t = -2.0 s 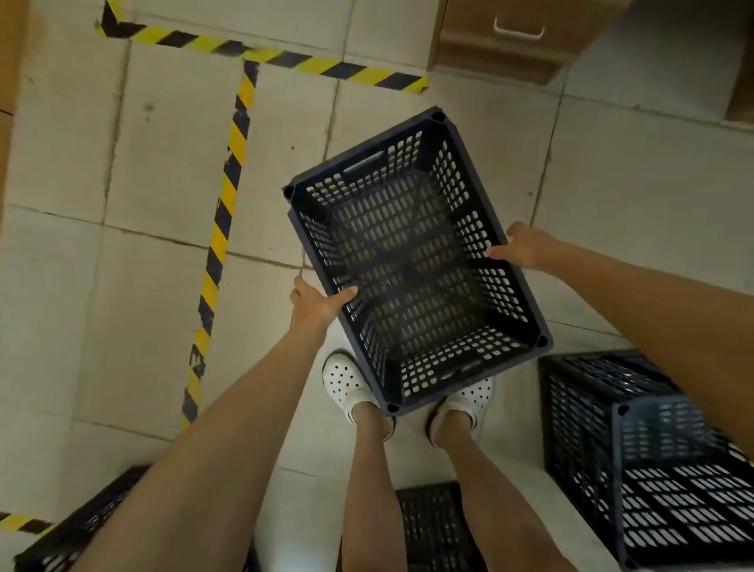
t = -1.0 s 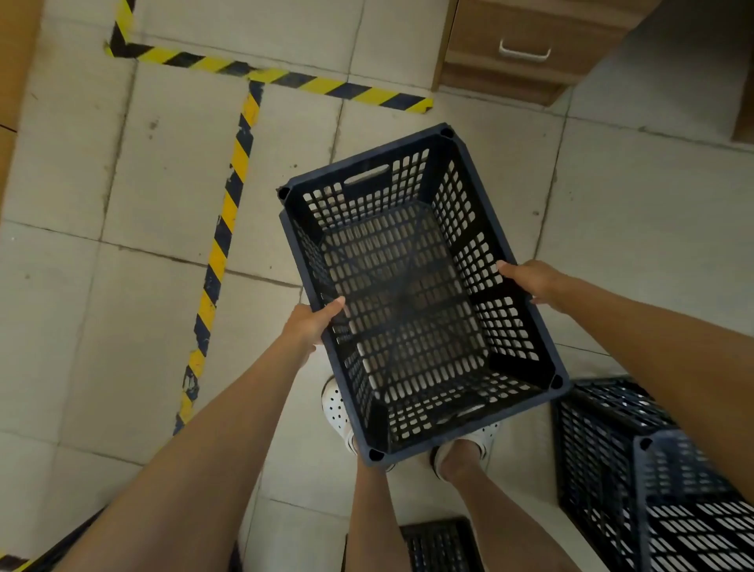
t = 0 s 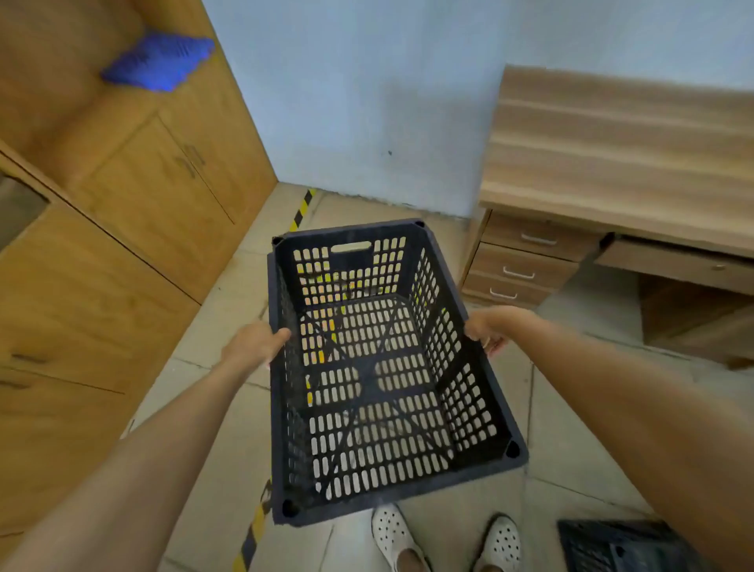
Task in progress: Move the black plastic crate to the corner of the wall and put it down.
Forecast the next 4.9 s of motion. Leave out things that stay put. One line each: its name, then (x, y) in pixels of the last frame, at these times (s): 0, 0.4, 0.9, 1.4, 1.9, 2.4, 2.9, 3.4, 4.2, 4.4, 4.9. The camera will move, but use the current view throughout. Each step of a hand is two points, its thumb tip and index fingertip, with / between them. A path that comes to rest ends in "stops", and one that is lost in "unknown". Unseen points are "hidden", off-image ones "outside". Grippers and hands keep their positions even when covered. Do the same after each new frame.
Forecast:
black plastic crate: (383, 368) (357, 333) (363, 240) (334, 160) (332, 130) (360, 127) (367, 152) (367, 183) (372, 194) stops
left hand: (288, 326)/(270, 348) (255, 284)/(236, 295) (277, 207)/(266, 208) (265, 137)/(253, 134) (284, 108)/(278, 105) (315, 112)/(309, 107) (327, 142)/(326, 137) (330, 175)/(329, 169) (347, 186)/(344, 183) (356, 170)/(359, 166) (366, 108)/(373, 102)
right hand: (467, 336)/(469, 338) (443, 284)/(447, 289) (432, 195)/(439, 206) (397, 138)/(403, 149) (390, 133)/(392, 145) (405, 136)/(409, 146) (408, 167)/(408, 168) (403, 196)/(408, 201) (397, 202)/(402, 209) (394, 179)/(398, 184) (399, 105)/(403, 108)

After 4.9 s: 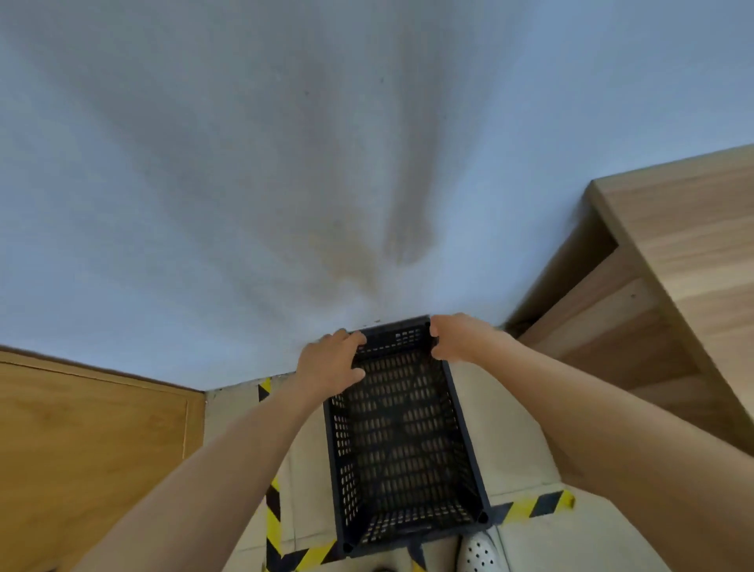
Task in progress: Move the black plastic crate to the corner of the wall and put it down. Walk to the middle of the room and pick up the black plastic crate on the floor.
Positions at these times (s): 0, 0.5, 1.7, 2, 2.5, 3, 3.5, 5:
left hand: (364, 367)/(364, 335) (364, 295)/(396, 231) unknown
right hand: (436, 345)/(433, 330) (570, 301)/(558, 257) unknown

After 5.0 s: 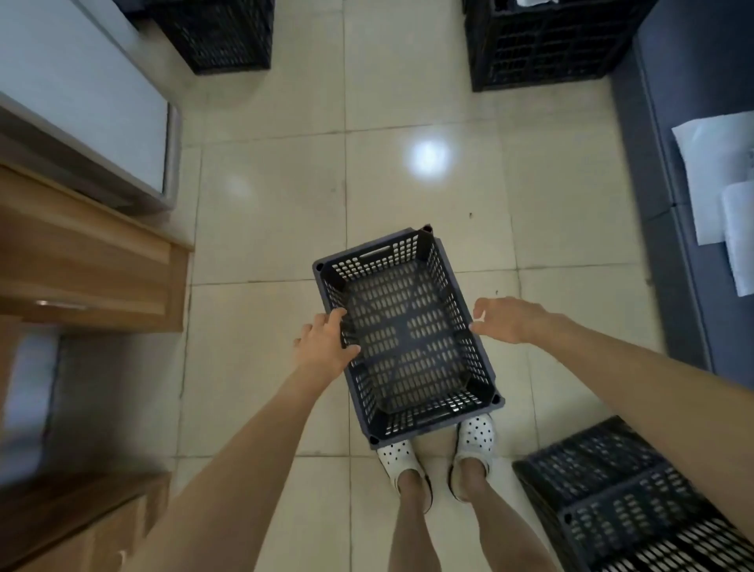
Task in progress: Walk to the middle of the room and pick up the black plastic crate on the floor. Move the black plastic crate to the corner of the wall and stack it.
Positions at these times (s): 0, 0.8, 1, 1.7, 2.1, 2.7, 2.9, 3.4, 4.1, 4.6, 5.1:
black plastic crate: (404, 336) (404, 336) (405, 338) (403, 373) (363, 393) (261, 396) (247, 419) (230, 521) outside outside outside
left hand: (357, 344)/(342, 309) (368, 358)/(338, 340) (367, 350)/(345, 349) (312, 357)/(297, 366) (217, 413)/(197, 407) outside outside outside unknown
right hand: (468, 321)/(475, 313) (453, 327)/(470, 318) (453, 324)/(470, 317) (461, 325)/(473, 328) (427, 345)/(440, 339) (264, 326)/(288, 312) (231, 339)/(257, 326) (143, 451)/(171, 427) outside outside outside

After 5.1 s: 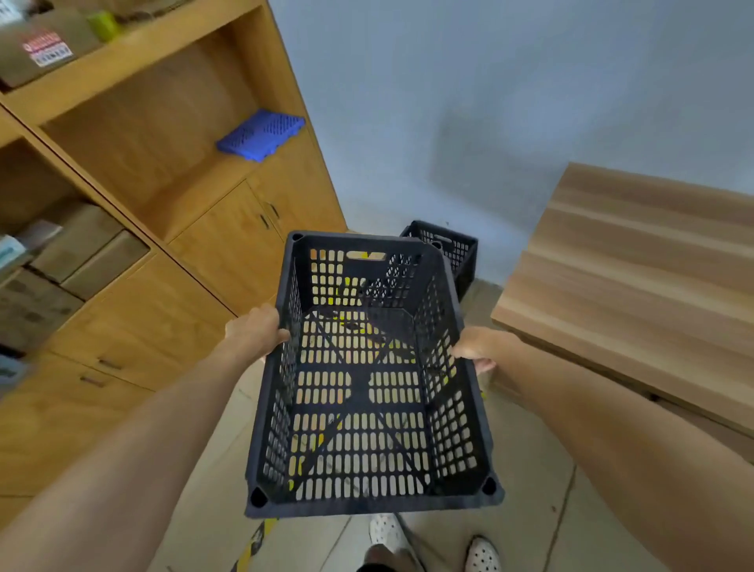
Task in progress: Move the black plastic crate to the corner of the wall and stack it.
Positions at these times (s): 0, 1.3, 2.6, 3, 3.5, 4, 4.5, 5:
black plastic crate: (370, 377) (398, 185) (407, 209) (409, 211) (415, 212) (409, 210) (406, 208) (400, 203)
left hand: (286, 329)/(267, 320) (363, 174)/(355, 170) (379, 203)/(377, 199) (381, 204)/(379, 199) (386, 206)/(384, 202) (380, 204)/(377, 200) (380, 199)/(379, 195) (423, 152)/(431, 149)
right hand: (456, 347)/(461, 347) (457, 205)/(456, 211) (455, 228)/(457, 232) (457, 233)/(463, 234) (466, 236)/(473, 234) (457, 232)/(462, 231) (456, 225)/(457, 228) (463, 159)/(472, 160)

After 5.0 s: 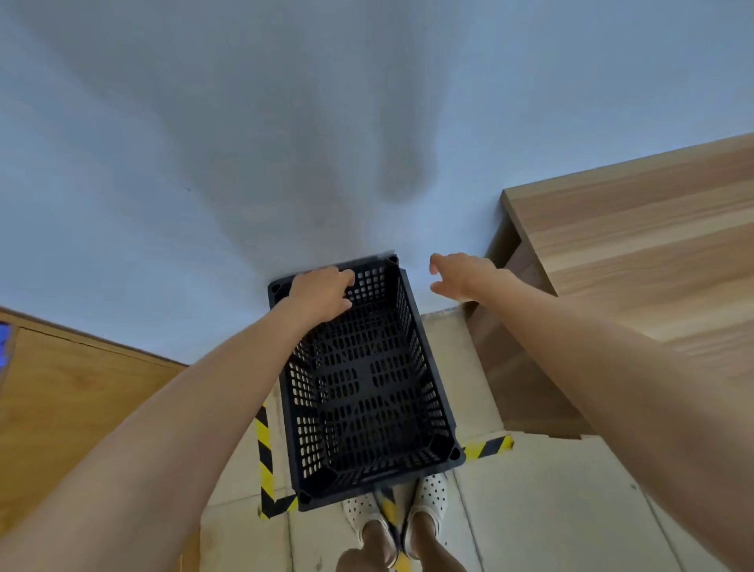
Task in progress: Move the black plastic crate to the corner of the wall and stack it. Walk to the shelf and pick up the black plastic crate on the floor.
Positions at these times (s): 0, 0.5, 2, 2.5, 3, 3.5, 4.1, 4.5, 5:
left hand: (351, 297)/(351, 278) (417, 234)/(431, 212) unknown
right hand: (434, 280)/(434, 268) (518, 258)/(527, 244) unknown

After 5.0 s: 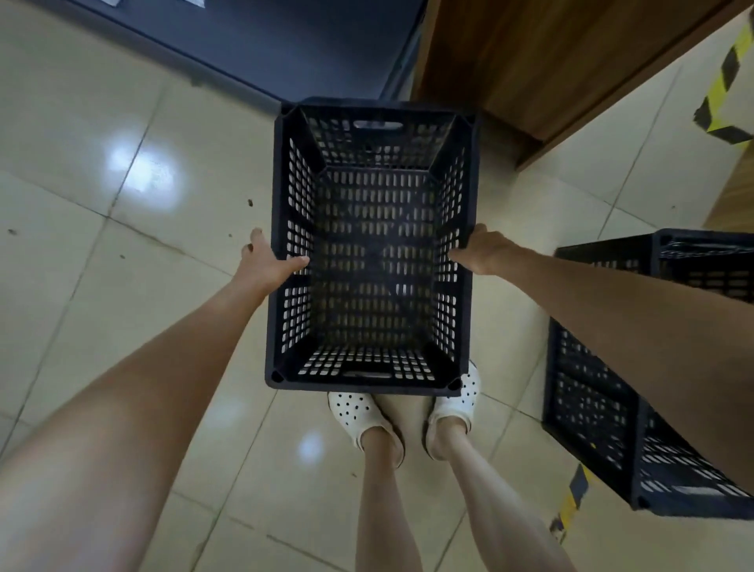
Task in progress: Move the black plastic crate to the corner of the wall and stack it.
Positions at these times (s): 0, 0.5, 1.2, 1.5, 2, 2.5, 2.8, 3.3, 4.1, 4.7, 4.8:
black plastic crate: (373, 250) (378, 265) (279, 301) (127, 343) outside outside outside outside outside outside outside
left hand: (305, 257)/(256, 229) (308, 255)/(284, 265) (18, 348)/(21, 369) outside unknown
right hand: (446, 250)/(475, 230) (447, 247)/(475, 240) (309, 182)/(327, 190) outside unknown

